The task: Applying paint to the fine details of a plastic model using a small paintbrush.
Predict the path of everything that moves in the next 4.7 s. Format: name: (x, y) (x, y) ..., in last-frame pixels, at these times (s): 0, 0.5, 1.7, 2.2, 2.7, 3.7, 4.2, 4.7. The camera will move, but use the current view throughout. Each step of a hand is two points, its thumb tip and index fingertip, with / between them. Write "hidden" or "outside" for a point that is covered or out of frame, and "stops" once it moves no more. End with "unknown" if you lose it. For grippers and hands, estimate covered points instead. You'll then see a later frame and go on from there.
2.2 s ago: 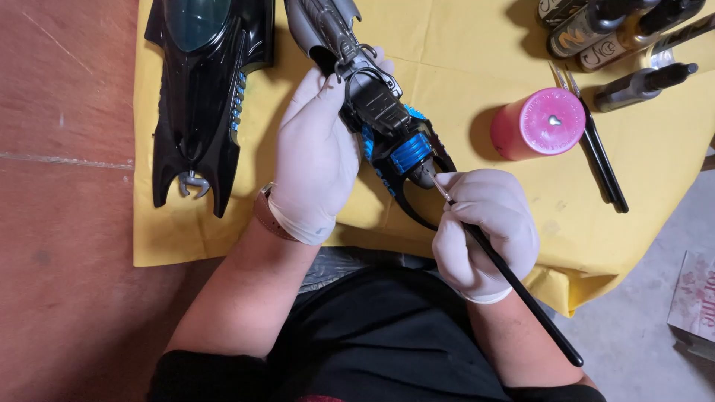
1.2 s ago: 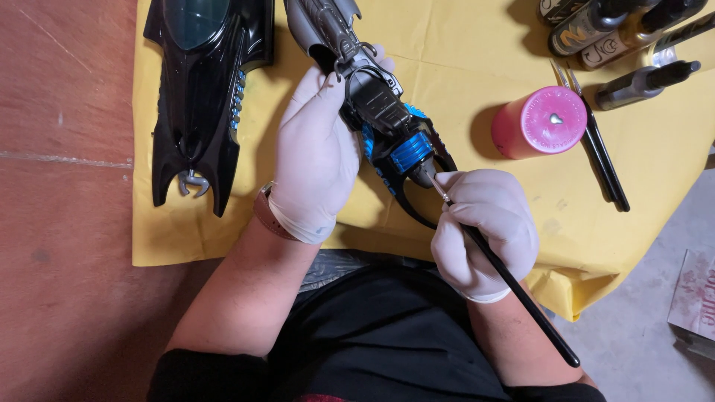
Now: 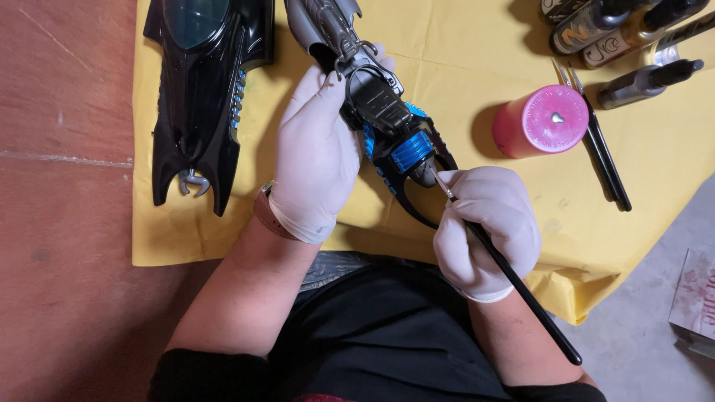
long black fine-tipped paintbrush: (505, 267) (506, 268) (505, 269) (505, 269) (504, 269) (506, 269) (507, 269) (526, 271)
right hand: (453, 203)/(463, 210) (451, 207)/(465, 211) (450, 207)/(462, 211) (452, 207)/(462, 211) (449, 209)/(463, 211) (453, 208)/(463, 212) (452, 207)/(462, 211) (464, 219)/(475, 215)

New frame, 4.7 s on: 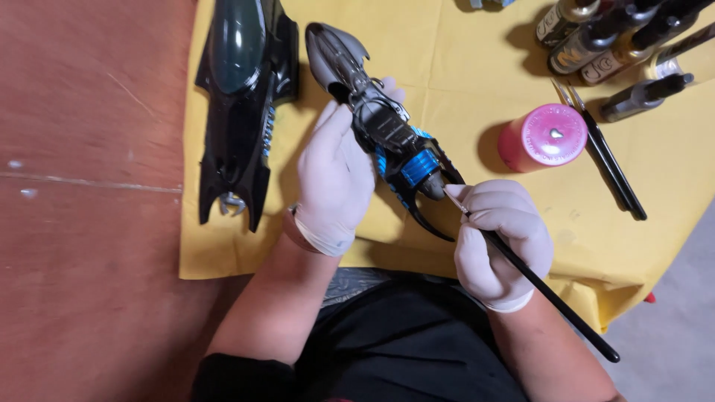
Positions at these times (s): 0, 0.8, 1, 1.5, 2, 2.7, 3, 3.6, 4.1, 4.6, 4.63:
long black fine-tipped paintbrush: (528, 274) (554, 259) (565, 256) (545, 272) (531, 275) stops
left hand: (346, 106)/(372, 78) (389, 127)/(375, 83) (390, 125)/(376, 84) (386, 133)/(371, 83) stops
right hand: (469, 227)/(478, 224) (481, 212)/(490, 208) (489, 209)/(498, 205) (474, 224)/(482, 220) (469, 223)/(473, 221) stops

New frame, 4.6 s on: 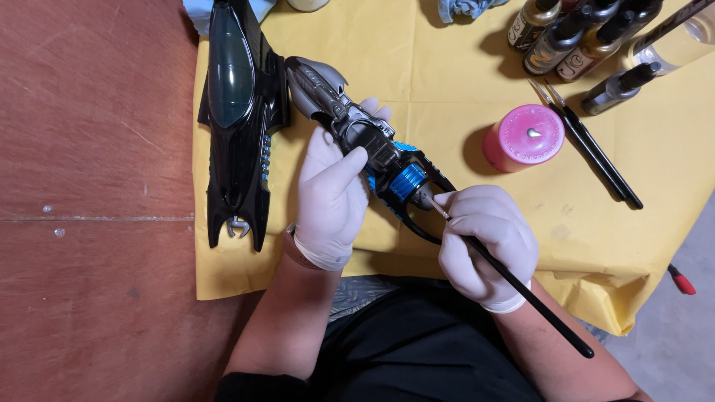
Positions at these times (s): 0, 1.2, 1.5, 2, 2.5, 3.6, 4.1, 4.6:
long black fine-tipped paintbrush: (508, 276) (507, 278) (506, 277) (506, 275) (502, 275) (553, 258) (661, 242) (652, 199)
right hand: (446, 226)/(450, 224) (444, 228)/(449, 229) (444, 224)/(449, 224) (445, 222)/(450, 224) (441, 226)/(445, 226) (494, 223)/(491, 214) (587, 186)/(595, 185) (590, 158)/(590, 156)

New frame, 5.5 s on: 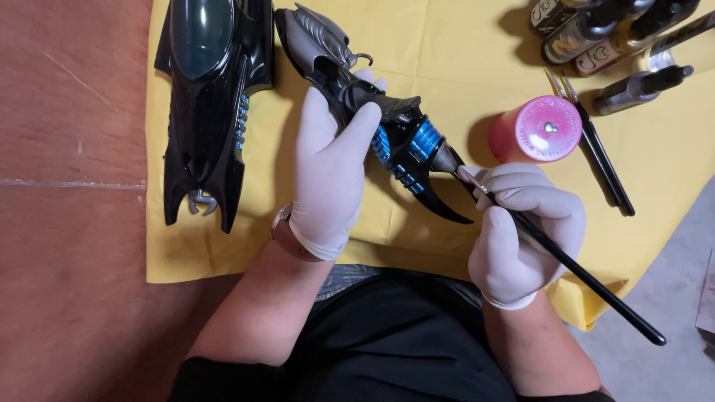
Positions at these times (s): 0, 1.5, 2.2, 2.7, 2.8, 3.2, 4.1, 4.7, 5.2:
black, gray and blue model vehicle with curved prongs: (374, 115) (376, 114) (376, 114) (376, 113) (376, 114) (375, 114) (376, 116) (380, 129) (382, 129)
long black fine-tipped paintbrush: (559, 255) (527, 256) (527, 258) (525, 257) (525, 258) (525, 258) (551, 256) (686, 263) (655, 218)
left hand: (371, 107)/(363, 74) (372, 109)/(364, 76) (372, 110)/(364, 76) (372, 108)/(364, 75) (372, 110)/(365, 75) (372, 111)/(364, 75) (370, 115)/(358, 69) (372, 132)/(351, 65) (370, 132)/(349, 62)
right hand: (497, 207)/(510, 203) (474, 190)/(478, 200) (473, 193)/(475, 201) (470, 191)/(474, 201) (469, 192)/(473, 203) (470, 196)/(473, 203) (485, 205)/(496, 206) (622, 212)/(622, 202) (605, 166)/(605, 158)

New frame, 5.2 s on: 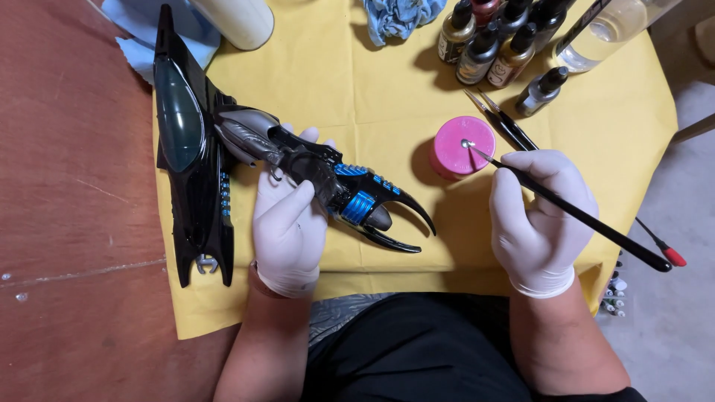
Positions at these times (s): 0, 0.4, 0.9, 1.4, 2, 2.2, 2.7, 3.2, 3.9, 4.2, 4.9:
long black fine-tipped paintbrush: (565, 205) (512, 259) (492, 254) (483, 260) stops
right hand: (513, 168)/(509, 162) (446, 232)/(457, 229) (424, 240)/(428, 234) (415, 236)/(420, 235) (411, 234)/(416, 236) (411, 235)/(415, 235) (411, 234)/(416, 236) stops

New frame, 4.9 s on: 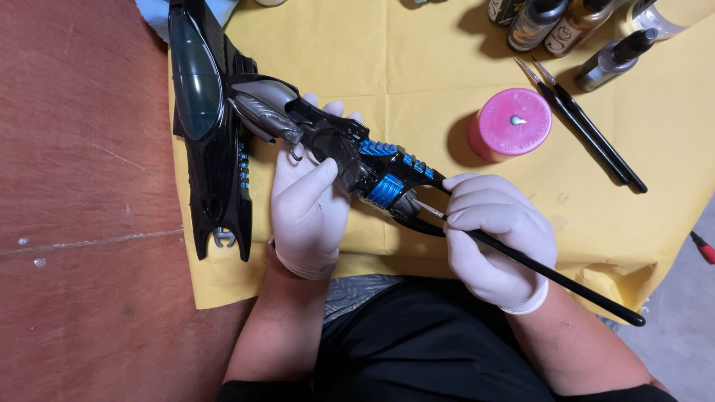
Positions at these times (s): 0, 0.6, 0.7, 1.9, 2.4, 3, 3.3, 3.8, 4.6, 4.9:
long black fine-tipped paintbrush: (525, 259) (525, 261) (526, 262) (551, 270) (557, 245) (583, 234) (593, 229) (673, 211) (680, 201) (687, 203)
left hand: (333, 161)/(309, 103) (335, 162)/(310, 103) (334, 162)/(309, 103) (334, 161)/(308, 103) (336, 152)/(312, 101) (335, 152)/(313, 104) (327, 157)/(311, 104) (318, 149)/(307, 101) (311, 155)/(311, 104) (311, 158)/(305, 107)
right hand: (448, 218)/(455, 223) (448, 221)/(455, 226) (448, 220)/(454, 226) (475, 234)/(473, 234) (480, 220)/(483, 214) (512, 213)/(513, 206) (541, 212)/(541, 200) (611, 178)/(630, 164) (624, 171)/(646, 156) (629, 171)/(644, 155)

